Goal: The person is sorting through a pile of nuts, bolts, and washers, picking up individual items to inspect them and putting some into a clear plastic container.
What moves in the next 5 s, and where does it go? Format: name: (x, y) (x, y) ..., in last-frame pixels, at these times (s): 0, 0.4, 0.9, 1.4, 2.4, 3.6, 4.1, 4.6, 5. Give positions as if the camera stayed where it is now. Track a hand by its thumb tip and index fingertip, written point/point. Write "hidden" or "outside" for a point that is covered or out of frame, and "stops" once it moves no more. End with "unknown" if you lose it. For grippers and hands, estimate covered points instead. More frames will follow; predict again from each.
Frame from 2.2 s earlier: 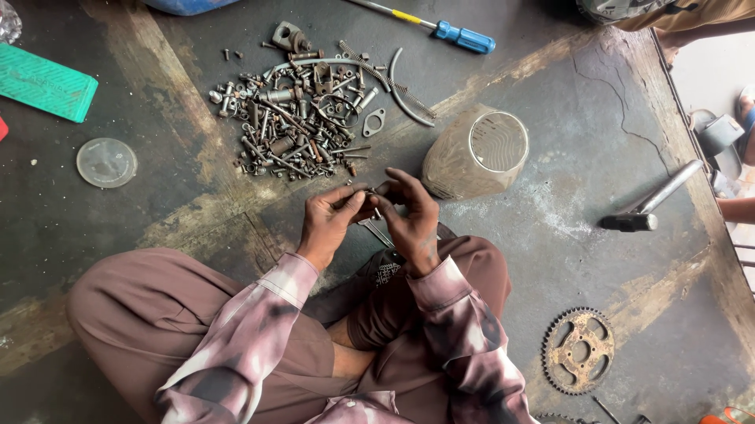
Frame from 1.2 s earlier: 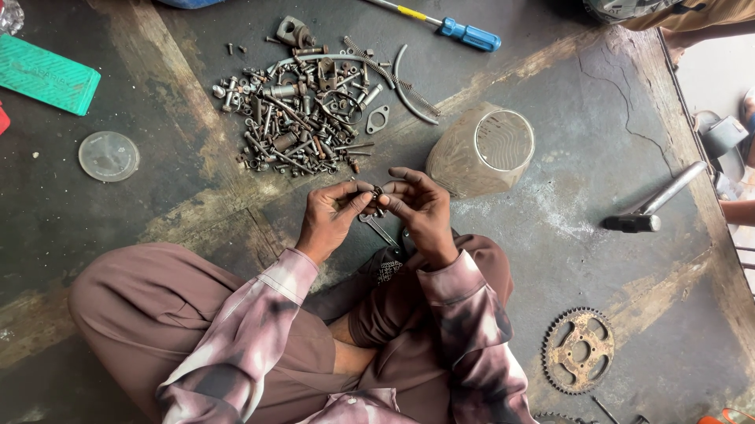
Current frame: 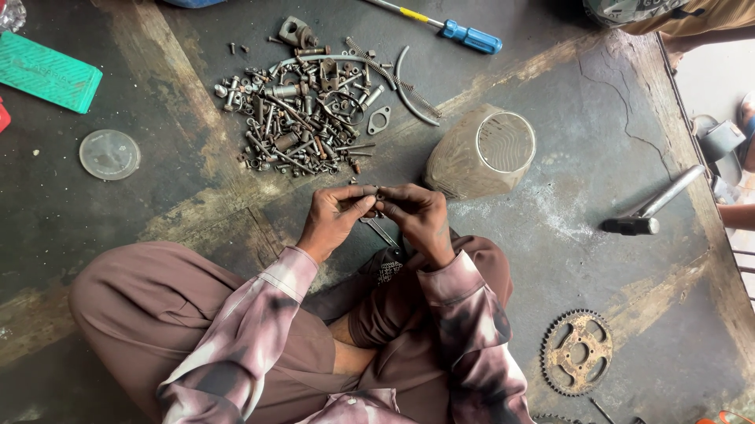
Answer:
handful of bolts and nuts: (379, 210) (379, 210) (379, 210) (374, 198) (366, 197) (326, 223) (348, 218) (355, 207) (367, 215)
small dark nut: (379, 194) (433, 180) (518, 158) hidden hidden hidden hidden hidden hidden
left hand: (370, 199)/(374, 190) (371, 198)/(375, 190) (366, 200)/(365, 192) (369, 218)/(354, 184) (359, 207)/(356, 183) (332, 186)/(344, 191) (343, 180)/(367, 188) (329, 177)/(358, 183) (343, 181)/(371, 187)
right hand: (379, 204)/(380, 188) (394, 193)/(395, 180) (507, 167)/(527, 157) (378, 216)/(374, 177) (367, 207)/(367, 177) (350, 236)/(346, 194) (353, 227)/(352, 194) (380, 205)/(384, 194) (524, 163)/(537, 168)

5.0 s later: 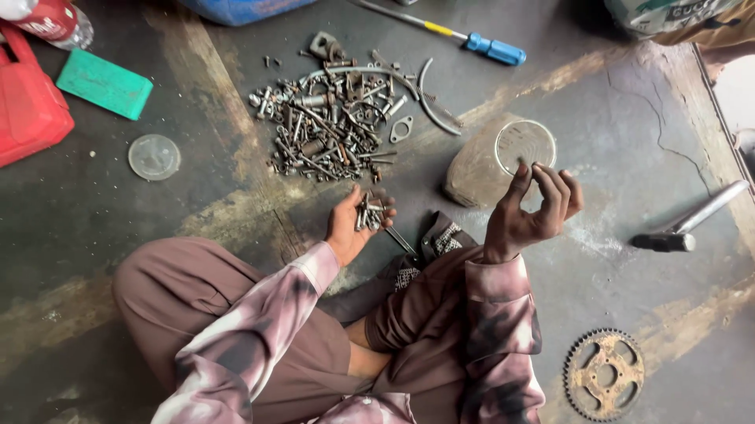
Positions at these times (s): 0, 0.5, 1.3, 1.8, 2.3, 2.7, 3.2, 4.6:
handful of bolts and nuts: (370, 214) (367, 219) (368, 217) (364, 214) (347, 216) (350, 216) stops
left hand: (354, 186)/(381, 192) (356, 186)/(384, 193) (358, 185)/(383, 195) (354, 184)/(377, 194) (334, 191)/(347, 202) (338, 189)/(353, 200) (341, 190)/(355, 203) (337, 182)/(359, 203)
right hand: (526, 165)/(538, 170) (384, 224)/(371, 198) (512, 172)/(523, 167) (515, 172)/(527, 168) (377, 210)/(379, 196) (383, 179)/(376, 170) (369, 182)/(370, 161) (368, 181)/(366, 166)

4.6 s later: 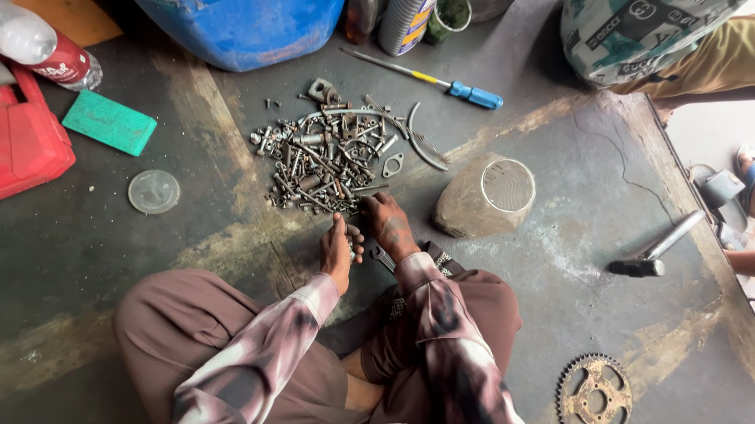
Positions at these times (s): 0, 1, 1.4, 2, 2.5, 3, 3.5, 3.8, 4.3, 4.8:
handful of bolts and nuts: (352, 245) (362, 238) (360, 238) (360, 239) (364, 243) (356, 244) (368, 247) (366, 248) (367, 244) (367, 240)
left hand: (336, 213)/(356, 233) (352, 213)/(374, 218) (349, 211)/(371, 218) (352, 210)/(376, 215) (351, 212)/(374, 216) (346, 217)/(369, 222) (364, 219)/(389, 226) (362, 218)/(386, 226) (358, 215)/(385, 220) (359, 211)/(386, 215)
right hand: (365, 212)/(363, 199) (391, 217)/(389, 204) (517, 188)/(530, 186) (374, 243)/(365, 223) (486, 193)/(504, 190) (374, 255)/(369, 224) (381, 257)/(377, 235) (382, 261)/(383, 235) (384, 252)/(382, 234) (385, 244)/(384, 225)

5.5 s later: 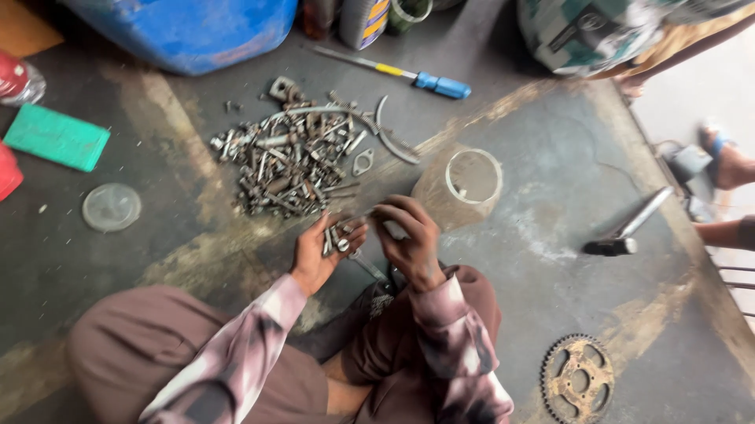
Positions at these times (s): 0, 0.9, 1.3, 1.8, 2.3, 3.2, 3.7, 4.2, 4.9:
left hand: (324, 210)/(351, 211) (326, 213)/(356, 220) (330, 209)/(363, 224) (331, 212)/(358, 217) (335, 213)/(334, 238) (345, 218)/(341, 238) (341, 213)/(338, 240) (344, 216)/(341, 241) (324, 194)/(360, 220)
right hand: (364, 230)/(366, 216) (359, 244)/(357, 214) (345, 258)/(346, 211) (355, 249)/(353, 209) (366, 229)/(369, 212) (361, 224)/(364, 215) (362, 224)/(363, 212) (358, 230)/(358, 218) (407, 203)/(412, 193)

